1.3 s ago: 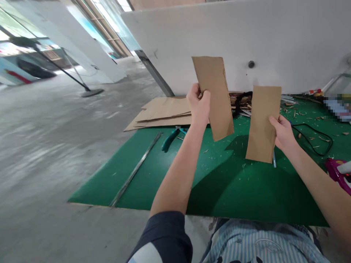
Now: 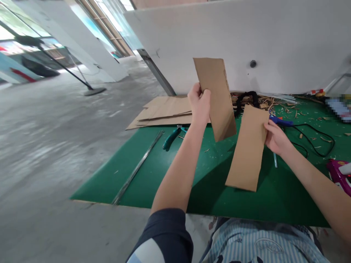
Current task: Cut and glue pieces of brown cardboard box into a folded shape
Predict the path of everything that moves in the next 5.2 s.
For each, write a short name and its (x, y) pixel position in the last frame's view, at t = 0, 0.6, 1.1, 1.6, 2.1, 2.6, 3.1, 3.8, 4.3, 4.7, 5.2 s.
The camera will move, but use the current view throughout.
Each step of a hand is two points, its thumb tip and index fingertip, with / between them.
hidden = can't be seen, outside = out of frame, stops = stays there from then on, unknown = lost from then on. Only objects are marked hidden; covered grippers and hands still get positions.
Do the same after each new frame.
brown cardboard panel: (217, 98) (239, 98) (236, 97) (236, 96) (237, 97) (239, 98) (240, 98) (241, 98) (235, 96) (232, 101) (234, 97)
brown cardboard panel with printed back: (248, 148) (269, 97) (269, 93) (267, 96) (265, 97) (266, 98) (266, 98) (268, 98) (262, 94) (258, 95) (262, 95)
left hand: (208, 90)/(205, 95) (236, 96)/(231, 103) (233, 95)/(228, 103) (234, 95)/(230, 102) (236, 95)/(229, 104) (236, 98)/(233, 102) (234, 101)/(235, 104) (237, 100)/(236, 105) (231, 94)/(229, 100) (226, 93)/(224, 100) (229, 91)/(227, 98)
right hand: (264, 124)/(262, 119) (282, 89)/(281, 85) (281, 92)/(283, 86) (277, 95)/(280, 90) (276, 95)/(279, 92) (278, 95)/(280, 92) (277, 96)/(281, 90) (280, 98)/(283, 95) (284, 91)/(281, 86) (291, 97)/(294, 91) (264, 105)/(264, 99)

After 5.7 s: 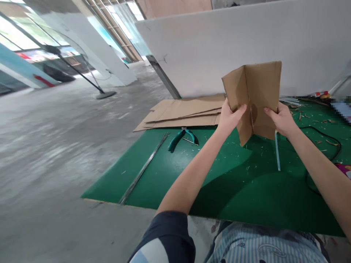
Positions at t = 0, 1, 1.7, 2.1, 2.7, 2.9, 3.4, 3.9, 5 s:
blue hot glue gun: (288, 126) (288, 126) (288, 126) (288, 126) (288, 126) (288, 126) (288, 126) (288, 126) (320, 76)
left hand: (246, 105)/(241, 100) (242, 107)/(242, 104) (241, 107)/(242, 102) (243, 108)/(243, 101) (241, 131)/(244, 129) (241, 131)/(245, 125) (246, 121)/(246, 109) (241, 104)/(236, 110) (241, 105)/(236, 109)
right hand: (264, 110)/(262, 105) (264, 110)/(263, 105) (263, 110)/(261, 103) (263, 112)/(265, 103) (258, 118)/(258, 113) (258, 118)/(258, 115) (259, 120)/(256, 112) (295, 129)/(290, 122) (295, 96)/(303, 86)

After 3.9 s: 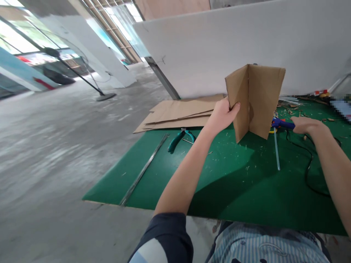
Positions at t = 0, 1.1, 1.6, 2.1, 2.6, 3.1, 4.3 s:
brown cardboard panel with printed back: (264, 99) (264, 100) (269, 91) (269, 90) (270, 91) (267, 93) (265, 95)
blue hot glue gun: (279, 123) (318, 76) (260, 101) (256, 96) (254, 96) (254, 104) (254, 116)
right hand: (295, 128)/(290, 121) (294, 96)/(301, 85) (263, 115)/(266, 101) (256, 109)/(262, 98) (254, 109)/(260, 102) (256, 116)/(262, 107) (257, 126)/(261, 118)

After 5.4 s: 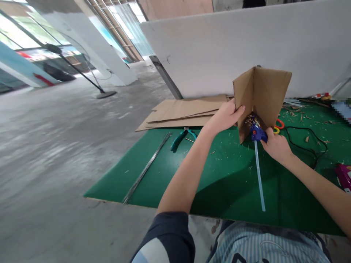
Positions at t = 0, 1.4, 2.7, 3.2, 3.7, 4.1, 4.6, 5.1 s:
brown cardboard panel: (245, 101) (245, 101) (244, 101) (245, 101) (245, 101) (240, 99) (223, 103) (227, 103)
brown cardboard panel with printed back: (270, 99) (269, 100) (269, 100) (269, 100) (269, 100) (262, 98) (241, 89) (245, 90)
blue hot glue gun: (257, 130) (255, 139) (255, 142) (255, 142) (255, 140) (260, 138) (280, 121) (285, 134)
left hand: (245, 107)/(243, 111) (245, 108)/(244, 111) (245, 108)/(245, 110) (245, 108)/(245, 112) (245, 108)/(245, 110) (240, 102)/(239, 106) (220, 96)/(222, 95) (225, 98)/(229, 98)
right hand: (263, 139)/(266, 135) (263, 148)/(266, 143) (263, 149)/(265, 143) (263, 149)/(265, 143) (265, 148)/(267, 143) (269, 144)/(267, 132) (282, 131)/(289, 117) (263, 120)/(272, 101)

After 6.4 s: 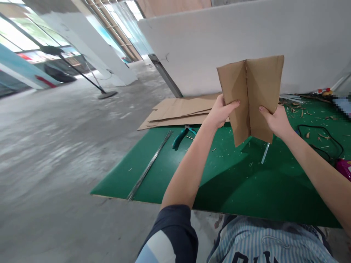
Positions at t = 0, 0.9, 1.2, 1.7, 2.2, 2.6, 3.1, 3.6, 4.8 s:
brown cardboard panel: (236, 100) (236, 99) (235, 99) (235, 100) (237, 99) (237, 99) (236, 100) (237, 94) (221, 99)
brown cardboard panel with printed back: (264, 97) (264, 99) (261, 99) (261, 100) (263, 100) (263, 100) (262, 100) (264, 92) (250, 106)
left hand: (240, 102)/(239, 96) (240, 104)/(240, 99) (239, 103)/(239, 100) (240, 104)/(239, 102) (240, 103)/(240, 101) (240, 103)/(240, 101) (240, 103)/(239, 101) (246, 108)/(242, 98) (231, 99)/(235, 90)
right hand: (260, 108)/(260, 109) (259, 110)/(257, 109) (256, 109)/(255, 108) (258, 111)/(255, 109) (258, 110)/(256, 108) (259, 110)/(256, 107) (258, 110)/(256, 107) (262, 108)/(259, 111) (267, 113)/(255, 97)

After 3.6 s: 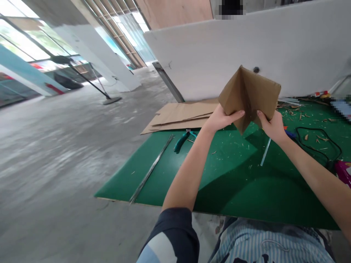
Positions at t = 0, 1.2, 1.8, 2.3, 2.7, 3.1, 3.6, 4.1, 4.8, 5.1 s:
brown cardboard panel: (235, 99) (219, 104) (216, 105) (215, 108) stops
brown cardboard panel with printed back: (261, 97) (247, 110) (247, 112) (247, 114) (248, 112) (247, 111) (247, 111) (247, 112) stops
left hand: (243, 112)/(240, 103) (228, 105)/(232, 96) (226, 103)/(229, 99) (225, 107)/(229, 99) (227, 105)/(230, 102) (228, 105)/(230, 101) (226, 104)/(230, 100) stops
right hand: (258, 112)/(257, 115) (264, 117)/(251, 102) (260, 118)/(248, 104) (258, 119)/(247, 106) (259, 118)/(248, 105) stops

